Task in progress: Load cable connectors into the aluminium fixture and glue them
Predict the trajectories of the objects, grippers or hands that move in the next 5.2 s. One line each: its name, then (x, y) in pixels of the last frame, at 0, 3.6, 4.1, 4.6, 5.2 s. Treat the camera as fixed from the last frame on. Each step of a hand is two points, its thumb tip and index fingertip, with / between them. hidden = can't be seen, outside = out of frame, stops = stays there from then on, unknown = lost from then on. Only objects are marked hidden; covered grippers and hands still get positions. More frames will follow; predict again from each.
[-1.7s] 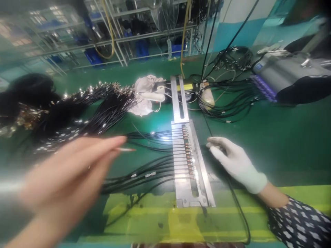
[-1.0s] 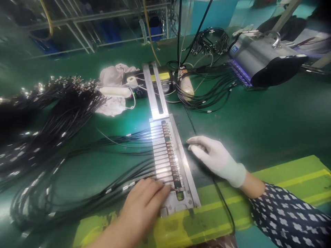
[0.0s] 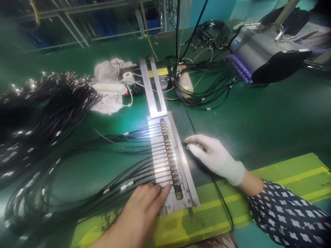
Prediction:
black cable with metal connector: (164, 185) hidden hidden (162, 171) (162, 171)
left hand: (152, 202)/(169, 189) (126, 119)/(122, 122) (102, 133)/(91, 143) (118, 191)/(119, 189) (145, 129)/(150, 129)
right hand: (191, 146)/(185, 144) (174, 145)/(170, 142) (176, 147)/(169, 142) (180, 142)/(175, 139) (176, 116)/(173, 117)

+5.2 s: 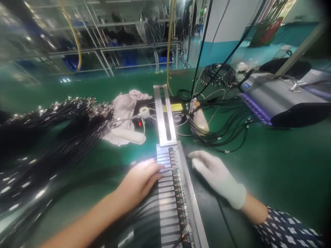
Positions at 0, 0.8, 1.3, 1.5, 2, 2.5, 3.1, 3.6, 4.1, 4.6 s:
black cable with metal connector: (178, 242) (178, 242) (178, 242) (178, 242) (178, 242) (171, 247) outside outside outside outside
left hand: (158, 172)/(162, 172) (157, 174)/(160, 174) (159, 175)/(165, 172) (154, 177)/(165, 173) (162, 174)/(173, 169) outside/(167, 247) outside outside outside outside
right hand: (193, 161)/(188, 159) (193, 162)/(188, 161) (193, 161)/(188, 161) (193, 161)/(188, 161) (194, 160)/(189, 160) (194, 162)/(190, 161) (194, 161)/(190, 160) (196, 161)/(192, 160) outside outside

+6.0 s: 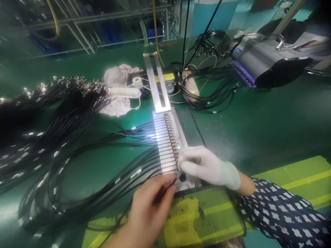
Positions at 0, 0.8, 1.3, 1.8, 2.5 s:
black cable with metal connector: (172, 180) (173, 179) (173, 178) (171, 180) (169, 173)
left hand: (172, 185)/(177, 180) (169, 185)/(177, 179) (165, 186)/(177, 177) (167, 183)/(170, 179) (162, 178)/(171, 175)
right hand: (180, 165)/(186, 175) (182, 167)/(186, 177) (182, 169)/(186, 178) (182, 169)/(187, 177) (186, 142)/(193, 150)

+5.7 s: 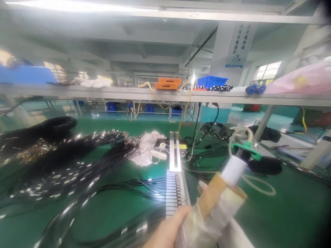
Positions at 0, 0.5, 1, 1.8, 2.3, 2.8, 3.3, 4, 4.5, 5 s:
glue dispensing syringe with hose: (232, 176) (252, 201) (281, 189) (209, 173) (205, 180) (204, 182) (203, 182) (203, 182) (204, 181) (205, 185)
tape-wrapped syringe sleeve: (209, 214) (211, 174) (211, 155) (210, 159) stops
right hand: (219, 218)/(208, 190) (266, 195)/(228, 181) (303, 188)/(263, 175) (191, 170)/(192, 171) (191, 181)/(189, 178) (189, 185)/(187, 179) (190, 183)/(187, 179) (189, 184)/(188, 179) (192, 183)/(189, 177) (190, 188)/(188, 181)

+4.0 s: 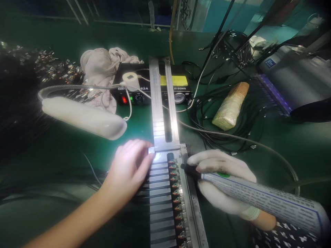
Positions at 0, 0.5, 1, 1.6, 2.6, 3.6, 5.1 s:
glue dispensing syringe with hose: (254, 196) (262, 202) (260, 208) (261, 211) (267, 210) (270, 230) (262, 219)
right hand: (199, 178)/(198, 175) (206, 180)/(205, 175) (200, 186)/(199, 182) (202, 187)/(201, 186) (205, 187)/(204, 182) (204, 201)/(203, 197) (203, 194)/(203, 188)

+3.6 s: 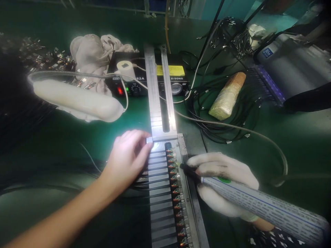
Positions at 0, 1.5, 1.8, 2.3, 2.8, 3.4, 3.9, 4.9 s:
glue dispensing syringe with hose: (256, 200) (250, 193) (250, 195) (254, 195) (269, 210) (259, 213) (262, 215) (263, 213)
right hand: (199, 182)/(198, 178) (198, 177)/(198, 171) (197, 180)/(197, 173) (197, 180)/(197, 174) (212, 187)/(214, 183) (200, 188)/(198, 184) (201, 191)/(201, 187) (201, 187)/(200, 182)

